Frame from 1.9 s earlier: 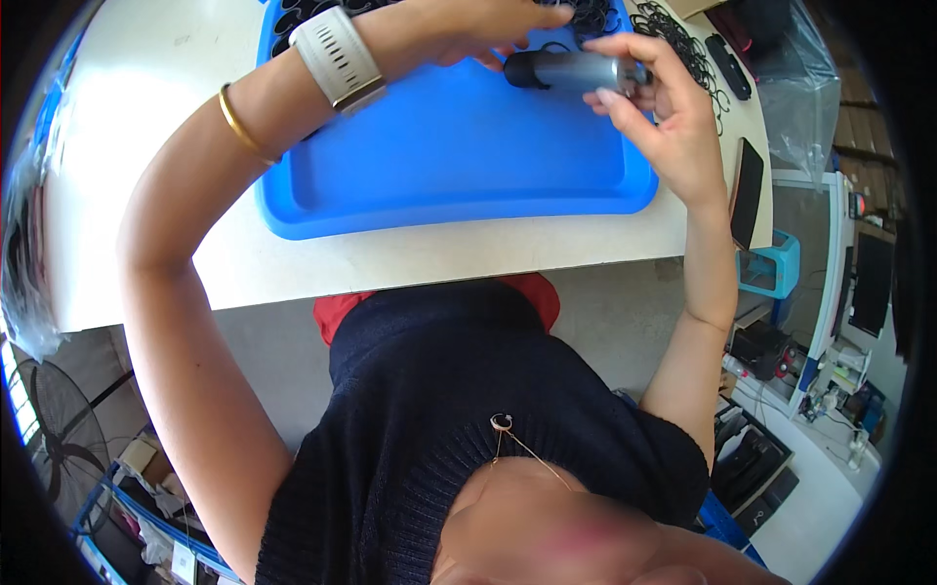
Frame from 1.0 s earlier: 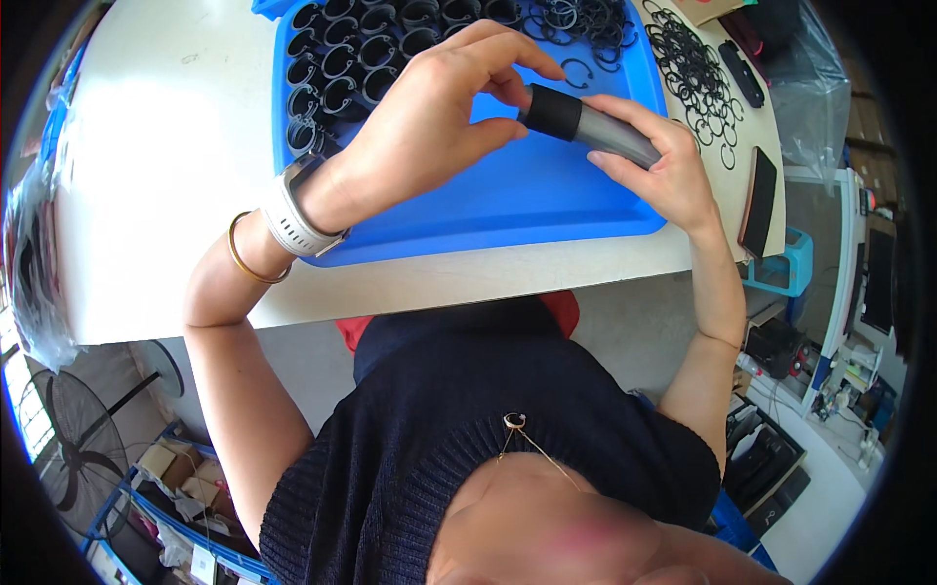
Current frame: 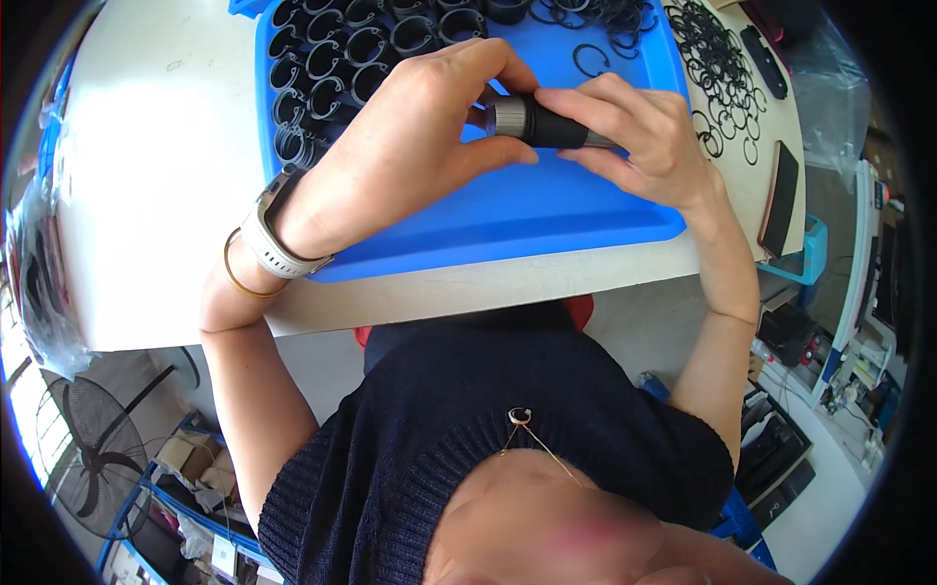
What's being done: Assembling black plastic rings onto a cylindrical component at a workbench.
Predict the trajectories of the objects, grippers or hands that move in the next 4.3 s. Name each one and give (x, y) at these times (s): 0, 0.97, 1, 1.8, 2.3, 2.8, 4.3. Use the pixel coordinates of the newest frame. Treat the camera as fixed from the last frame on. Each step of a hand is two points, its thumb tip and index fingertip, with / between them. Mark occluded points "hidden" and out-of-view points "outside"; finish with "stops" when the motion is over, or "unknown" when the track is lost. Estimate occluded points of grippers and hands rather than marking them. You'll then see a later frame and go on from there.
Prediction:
left hand: (515, 152)/(526, 87) (523, 165)/(529, 99) (523, 165)/(528, 99) (522, 157)/(537, 92) (521, 158)/(538, 98) stops
right hand: (565, 149)/(538, 96) (573, 163)/(541, 109) (573, 163)/(541, 109) (572, 160)/(541, 107) (574, 161)/(542, 106) (571, 163)/(545, 108) (571, 163)/(549, 113)

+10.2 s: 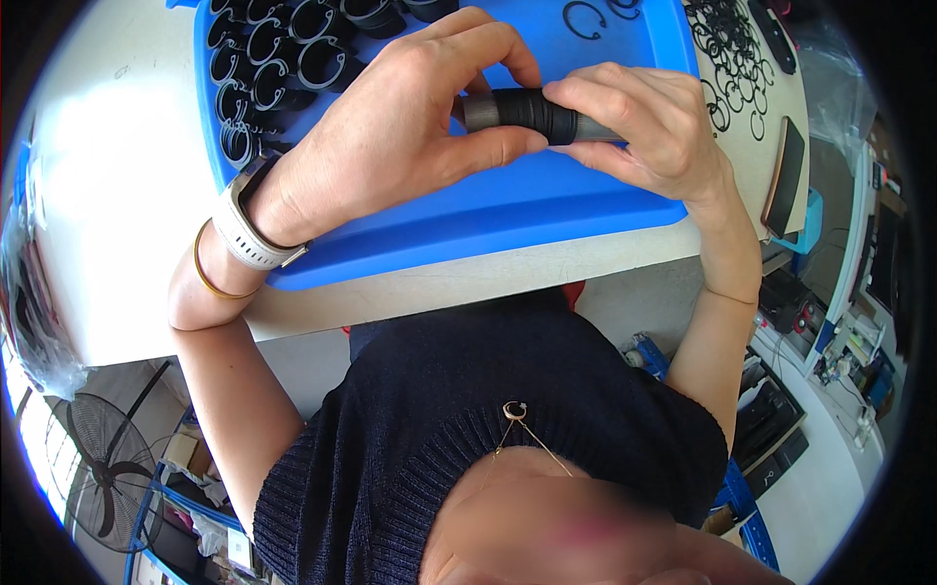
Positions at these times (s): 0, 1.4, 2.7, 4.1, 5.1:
right hand: (567, 145)/(550, 95) (564, 144)/(563, 97) stops

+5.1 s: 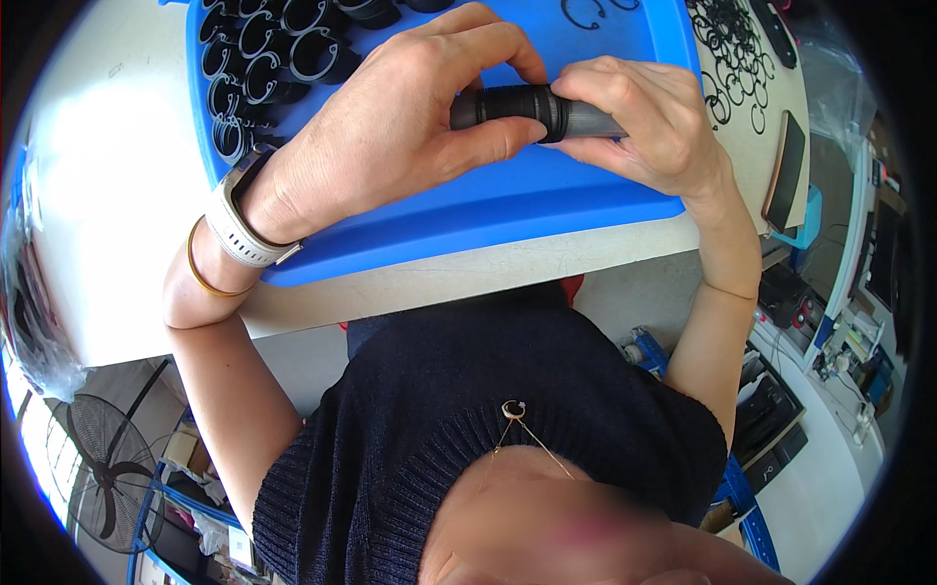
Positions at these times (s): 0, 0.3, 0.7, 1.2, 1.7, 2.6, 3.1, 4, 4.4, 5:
grey metal cylinder: (536, 113) (538, 111) (542, 107) (564, 93) (578, 88) (444, 237) (421, 164) (336, 143) (411, 16) (400, 11)
stack of black rings: (520, 108) (520, 106) (519, 100) (515, 81) (517, 69) (397, 232) (368, 169) (320, 179) (380, 70) (380, 63)
stack of black rings: (233, 137) (233, 137) (233, 137) (233, 137) (233, 137) (233, 137) (233, 137) (261, 132) (271, 131) hidden
left hand: (521, 134)/(530, 83) (525, 131)/(532, 81) (531, 132)/(533, 75) (548, 110)/(540, 58) (550, 104)/(527, 65) (384, 291)/(367, 116) (375, 201)/(352, 130) (302, 165)/(296, 117) (245, 150)/(236, 133) (331, 59)/(313, 14)
right hand: (561, 137)/(564, 91) (562, 136)/(559, 89) (562, 131)/(562, 85) (558, 113)/(567, 65) (554, 120)/(568, 60) (518, 243)/(484, 185) (480, 174)/(447, 128) (392, 155)/(433, 92) outside outside

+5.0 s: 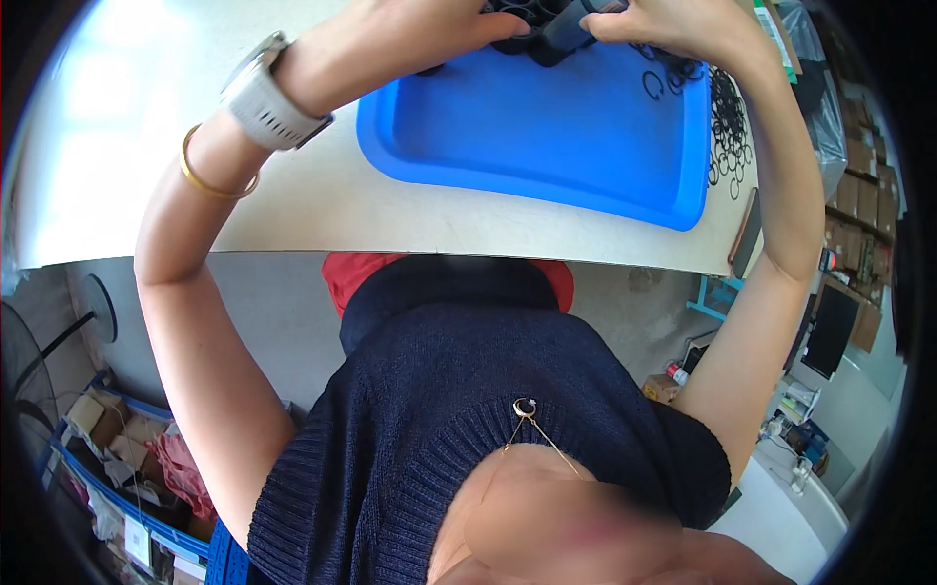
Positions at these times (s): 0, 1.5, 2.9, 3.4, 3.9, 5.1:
grey metal cylinder: (571, 26) hidden (705, 117) stops
stack of black rings: (546, 50) (515, 19) stops
stack of black rings: hidden (411, 1) (415, 51) (425, 51) stops
left hand: (514, 26)/outside (535, 44)/(525, 14) (409, 78)/(403, 45) (412, 72)/(414, 48) (415, 75)/(416, 52) (422, 82)/(418, 64)
right hand: (601, 26)/(605, 5) outside (738, 124)/(763, 77) (525, 89)/(528, 62) (482, 86)/(453, 34) (476, 99)/(448, 48)

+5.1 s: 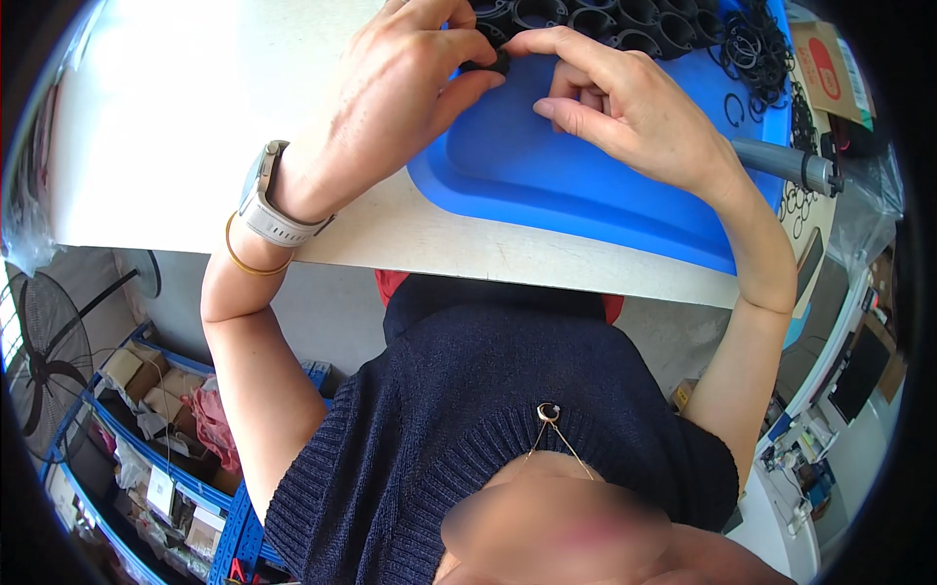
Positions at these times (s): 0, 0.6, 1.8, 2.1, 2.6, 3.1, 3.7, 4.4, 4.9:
left hand: (484, 86)/(480, 66) (484, 93)/(476, 71) (469, 95)/(472, 72) (467, 94)/(470, 75) (471, 91)/(469, 72) (481, 92)/(469, 77) (474, 97)/(475, 66) (457, 87)/(463, 65) (455, 87)/(463, 61)
right hand: (543, 109)/(514, 50) (547, 107)/(524, 58) (546, 114)/(519, 79) (542, 122)/(514, 91) (545, 119)/(520, 73) (543, 124)/(515, 65) (544, 123)/(520, 76) (538, 125)/(508, 92) (536, 124)/(504, 89)

